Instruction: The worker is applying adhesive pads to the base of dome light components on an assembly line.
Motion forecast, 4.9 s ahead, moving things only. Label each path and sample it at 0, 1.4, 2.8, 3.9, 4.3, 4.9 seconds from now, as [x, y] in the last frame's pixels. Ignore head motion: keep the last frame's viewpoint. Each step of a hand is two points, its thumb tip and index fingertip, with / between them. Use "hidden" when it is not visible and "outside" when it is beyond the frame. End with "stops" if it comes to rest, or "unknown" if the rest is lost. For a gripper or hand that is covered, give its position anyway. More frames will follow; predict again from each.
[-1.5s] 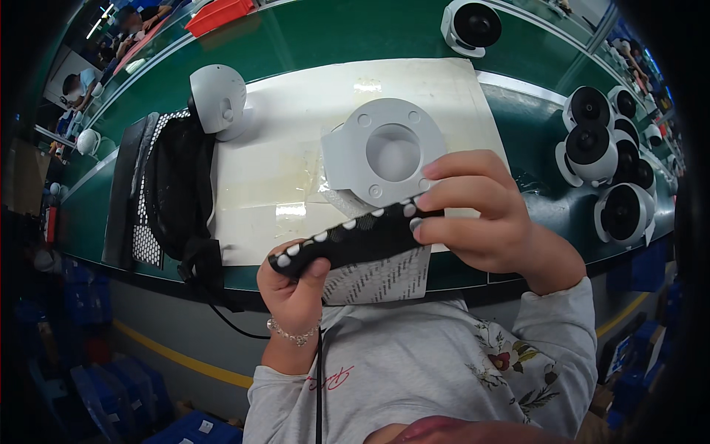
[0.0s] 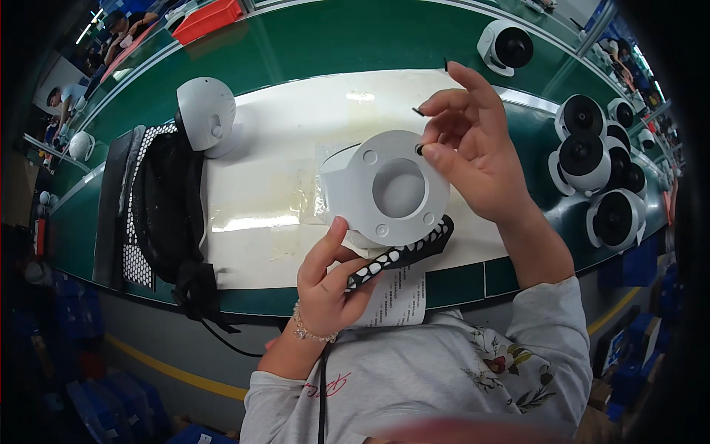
white dome unit with ring base: [388, 189] [334, 245] [370, 226] [368, 69] [438, 27] [502, 44]
left hand: [372, 268]/[365, 255] [372, 266]/[363, 258] [366, 261]/[352, 259] [375, 275]/[364, 267] [373, 276]/[364, 265] [366, 283]/[361, 271]
right hand: [435, 152]/[444, 67] [400, 225]/[398, 221] [435, 228]/[443, 219] [404, 79]/[408, 61] [420, 72]/[424, 71] [547, 191]/[559, 179]

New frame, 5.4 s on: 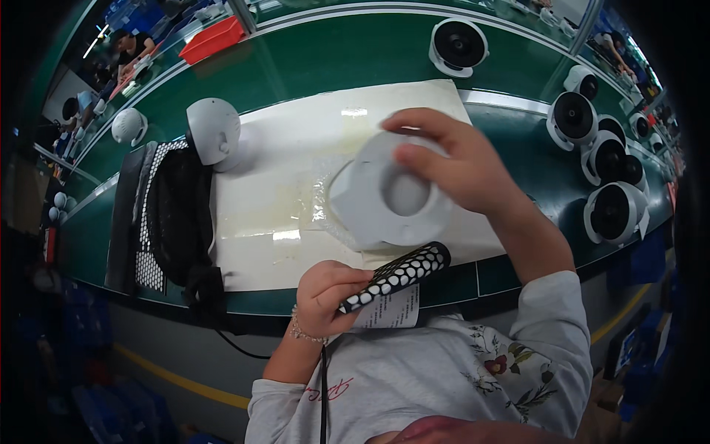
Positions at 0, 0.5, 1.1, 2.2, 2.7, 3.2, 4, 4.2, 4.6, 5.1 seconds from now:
black adhesive pad sheet: [394, 280] [363, 270] [375, 269] [373, 284] [377, 280] [375, 276] [397, 256] [397, 257] [398, 257] [390, 261]
white dome unit with ring base: [392, 191] [368, 188] [368, 188] [368, 188] [368, 188] [368, 188] [371, 190] [368, 190] [362, 191] [347, 197]
left hand: [371, 295]/[363, 284] [324, 277]/[325, 258] [335, 287]/[314, 273] [354, 289]/[345, 284] [352, 290]/[347, 282] [346, 298]/[354, 275] [357, 278]/[365, 260] stops
right hand: [404, 144]/[390, 118] [409, 291]/[399, 254] [416, 271]/[410, 229] [405, 276]/[393, 261] [408, 284]/[402, 275] [406, 297]/[385, 298] [401, 141]/[404, 60] [401, 149]/[382, 74] [385, 153]/[363, 86] [378, 192]/[340, 168]

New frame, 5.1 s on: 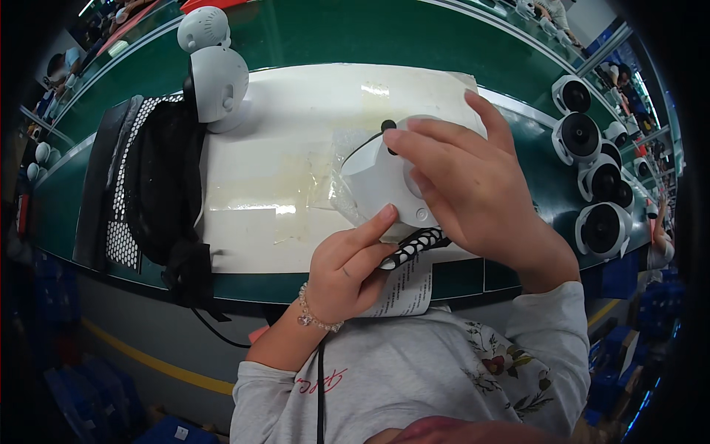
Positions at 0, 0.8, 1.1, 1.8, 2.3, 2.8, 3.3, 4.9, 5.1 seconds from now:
black adhesive pad sheet: [413, 250] [408, 245] [404, 246] [417, 242] [418, 243] [420, 255] [415, 258] [404, 256] [387, 250]
white dome unit with ring base: [390, 175] [417, 172] [420, 172] [418, 172] [421, 173] [420, 176] [393, 38] [501, 39] [501, 39]
white dome unit with ring base: [204, 31] [204, 31] [204, 31] [204, 31] [204, 31] [204, 31] [204, 31] [411, 163] [420, 160]
left hand: [377, 265]/[389, 247] [379, 255]/[382, 243] [381, 253]/[375, 247] [387, 254]/[374, 248] [385, 257]/[376, 250] [385, 272]/[380, 260] [385, 286]/[382, 269] [366, 263]/[353, 250] [335, 254]/[325, 236]
right hand: [428, 176]/[400, 141] [426, 249]/[427, 210] [418, 253]/[421, 243] [463, 201]/[468, 194] [462, 187]/[469, 127] [432, 166]/[423, 127] [413, 50]/[414, 39] [467, 125]/[448, 111] [461, 252]/[460, 191]

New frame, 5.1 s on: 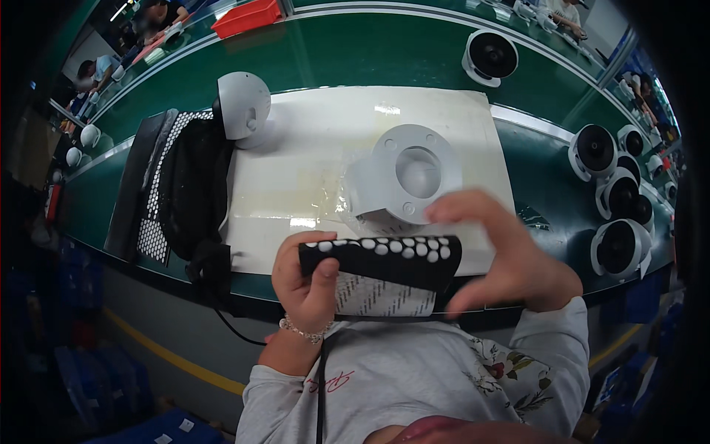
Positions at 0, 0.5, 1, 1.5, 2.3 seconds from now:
black adhesive pad sheet: [380, 261] [392, 254] [385, 265] [394, 267] [420, 251]
left hand: [332, 261]/[326, 245] [356, 270]/[342, 263] [350, 278]/[336, 273] [369, 278]/[354, 276] [387, 262]/[388, 246]
right hand: [443, 266]/[442, 207] [440, 249]/[445, 203] [462, 255]/[481, 206] [434, 268]/[458, 249] [445, 144]/[455, 74]

